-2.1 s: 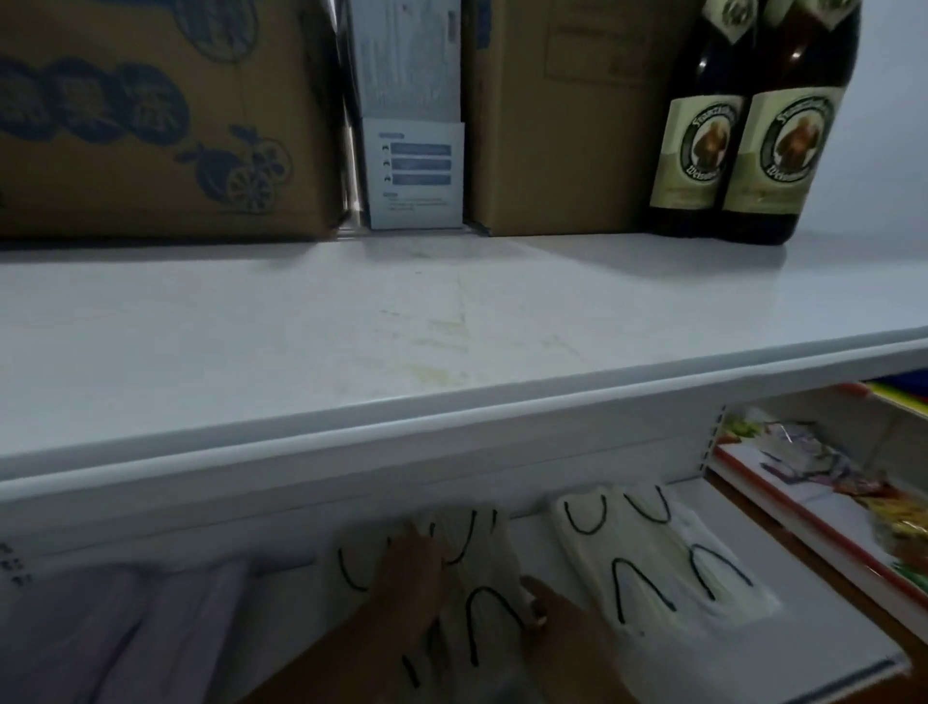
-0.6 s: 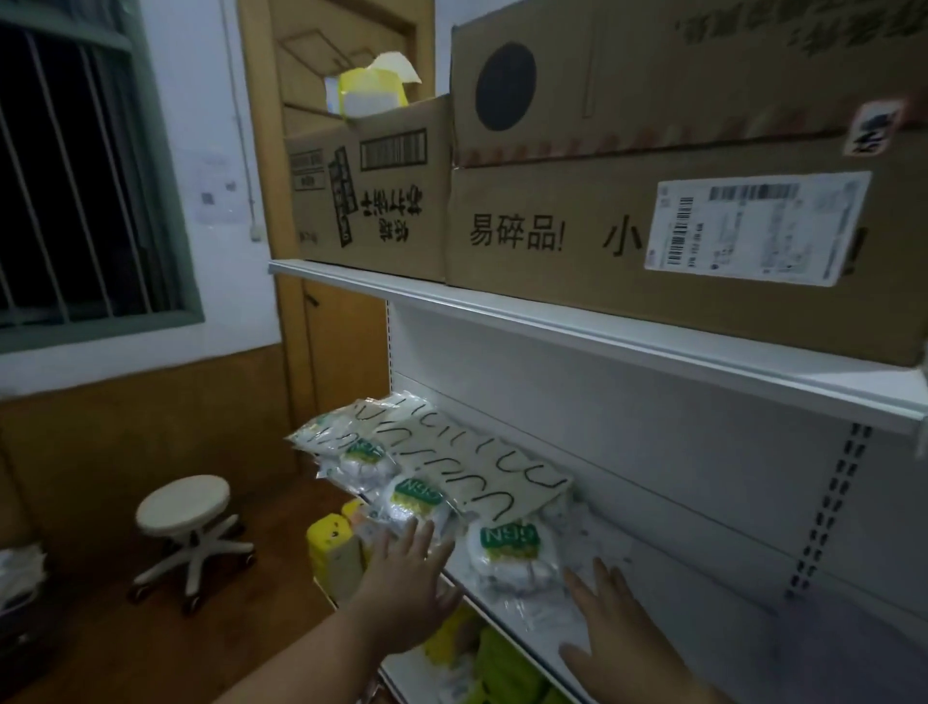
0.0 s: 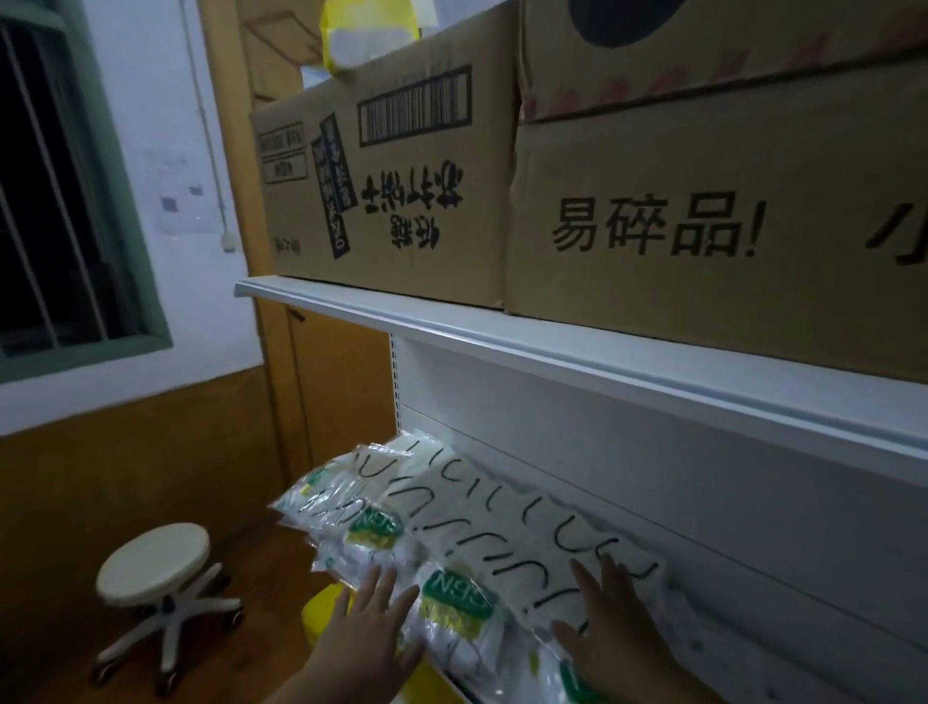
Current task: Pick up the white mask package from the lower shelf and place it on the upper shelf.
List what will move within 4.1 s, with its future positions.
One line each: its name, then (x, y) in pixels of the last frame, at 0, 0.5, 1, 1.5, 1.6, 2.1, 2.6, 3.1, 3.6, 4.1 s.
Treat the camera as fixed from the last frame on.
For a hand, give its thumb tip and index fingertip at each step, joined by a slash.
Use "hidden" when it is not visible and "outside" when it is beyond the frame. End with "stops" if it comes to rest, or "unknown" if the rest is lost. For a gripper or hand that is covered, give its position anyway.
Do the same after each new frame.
white mask packs with black loops: (551, 566) (551, 566) (488, 557) (457, 536) (455, 534) (485, 539) (453, 531) (459, 533) (434, 520) (428, 522)
left hand: (429, 633)/(421, 573) (493, 560)/(504, 523) (469, 531)/(491, 538) (427, 519)/(462, 509) (422, 518)/(465, 507) (462, 513)/(491, 516) (428, 524)/(457, 502) (443, 496)/(466, 503) (411, 515)/(439, 498) (406, 511)/(431, 494)
right hand: (543, 610)/(573, 548) (563, 591)/(605, 557) (421, 551)/(497, 514) (502, 561)/(568, 546) (510, 556)/(569, 544) (428, 539)/(482, 497) (497, 550)/(558, 533) (448, 511)/(497, 480) (463, 511)/(506, 494) (480, 500)/(508, 487)

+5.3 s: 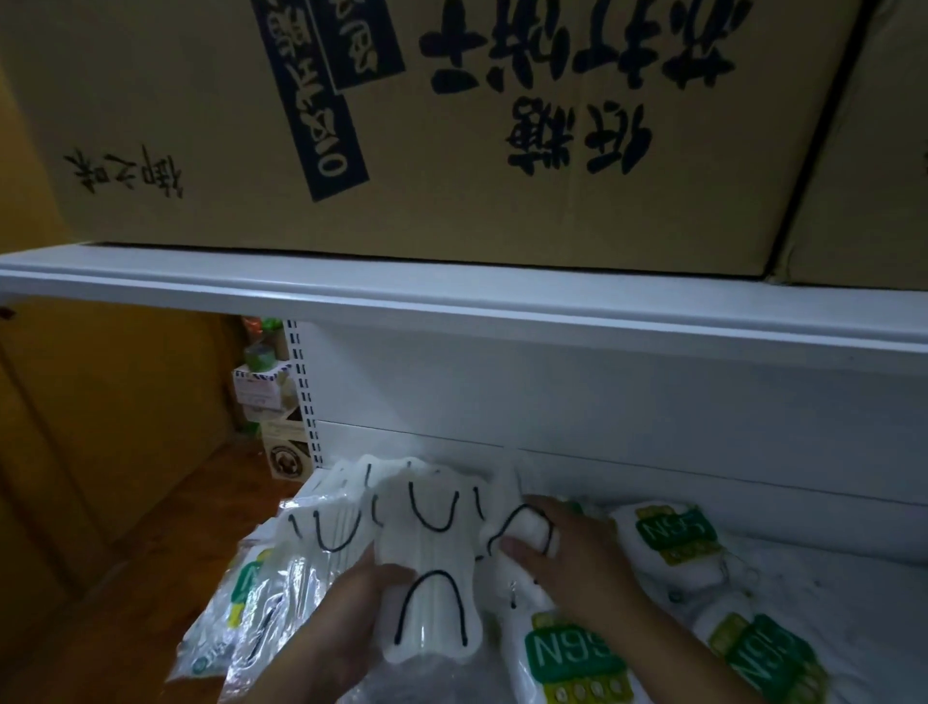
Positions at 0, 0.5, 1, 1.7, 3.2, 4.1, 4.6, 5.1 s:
white mask packs with black loops: (431, 569) (663, 600) outside hidden outside hidden hidden hidden
left hand: (419, 578)/(429, 530) (661, 607)/(670, 575) outside outside outside outside outside unknown
right hand: (493, 535)/(510, 491) (703, 633)/(746, 585) outside unknown

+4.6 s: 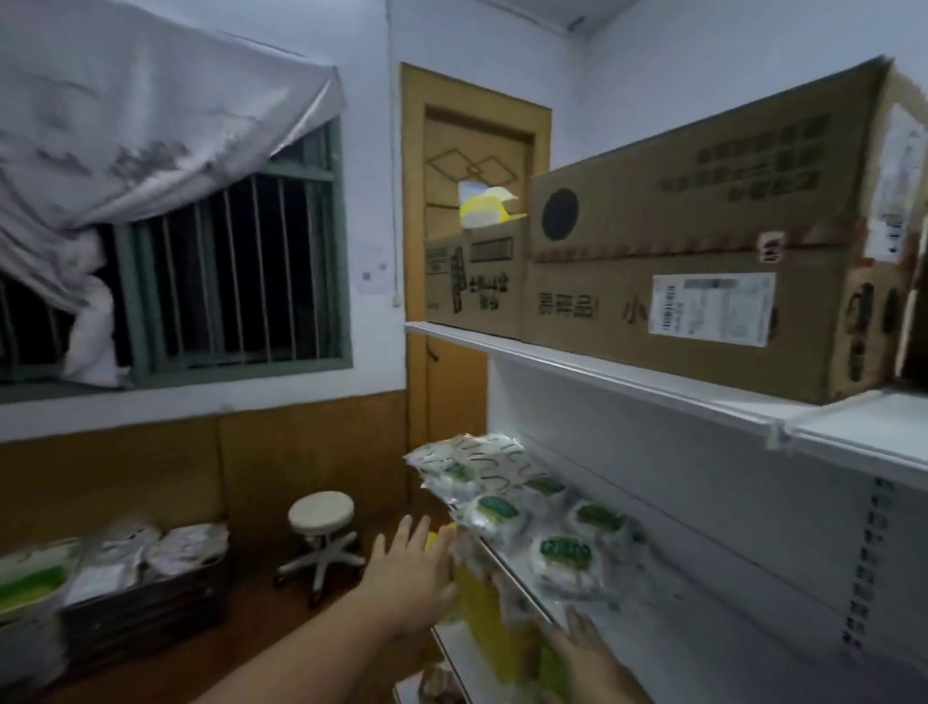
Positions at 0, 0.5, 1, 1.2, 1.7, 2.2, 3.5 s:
off-white mask packs with black loops: (452, 454) (452, 454) (452, 454) (452, 454) (452, 454) (439, 450) (422, 437)
left hand: (461, 577)/(453, 519) (315, 541)/(307, 503) (331, 465)/(323, 444) (356, 457)/(351, 439) (404, 444)/(408, 433) (423, 427)/(429, 431) (420, 431)/(431, 434)

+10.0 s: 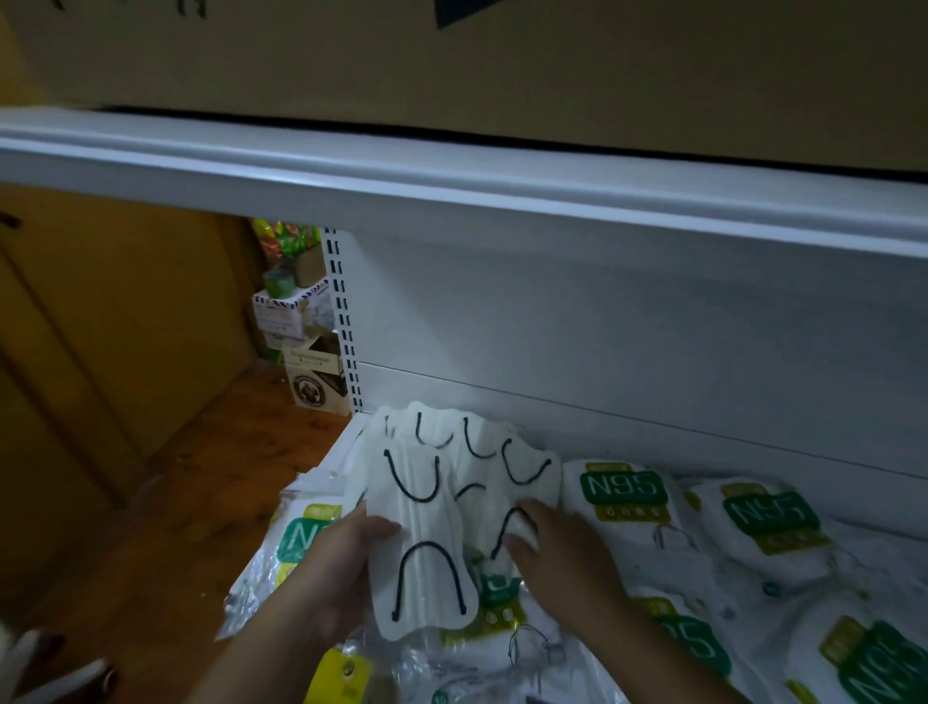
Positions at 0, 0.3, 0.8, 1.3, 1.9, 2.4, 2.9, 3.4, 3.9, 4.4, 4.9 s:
white mask packs with black loops: (420, 540) (439, 526) (377, 542) (378, 534) (282, 564) (298, 539) (267, 549) (383, 495) (790, 680) hidden hidden
left hand: (402, 532)/(421, 499) (419, 485)/(456, 498) (369, 534)/(385, 519) (349, 494)/(397, 509) (272, 577)/(293, 525) (301, 545)/(326, 507) (253, 564)/(274, 503) (400, 476)/(421, 454) (772, 635)/(778, 621) unknown
right hand: (503, 521)/(512, 502) (445, 555)/(449, 492) (445, 519)/(476, 461) (374, 568)/(379, 494) (393, 503)/(417, 460) (286, 587)/(303, 499) (398, 473)/(421, 440) (378, 533)/(425, 448) outside unknown

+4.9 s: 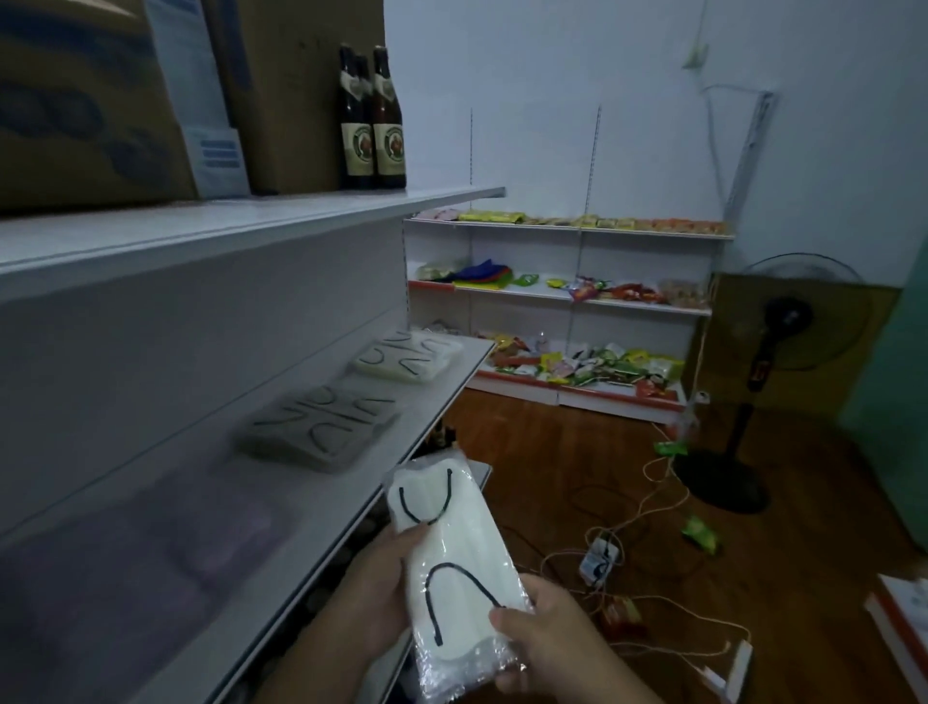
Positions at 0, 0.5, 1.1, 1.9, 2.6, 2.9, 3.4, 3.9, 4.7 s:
white mask packs with black loops: (450, 566) (456, 398) (411, 336) (406, 339) hidden hidden hidden hidden hidden
left hand: (439, 532)/(456, 518) (435, 408)/(441, 404) (392, 356)/(392, 354) (252, 394)/(210, 383) unknown
right hand: (491, 617)/(477, 598) (484, 432)/(479, 422) (436, 352)/(430, 343) (303, 398)/(277, 373) outside unknown

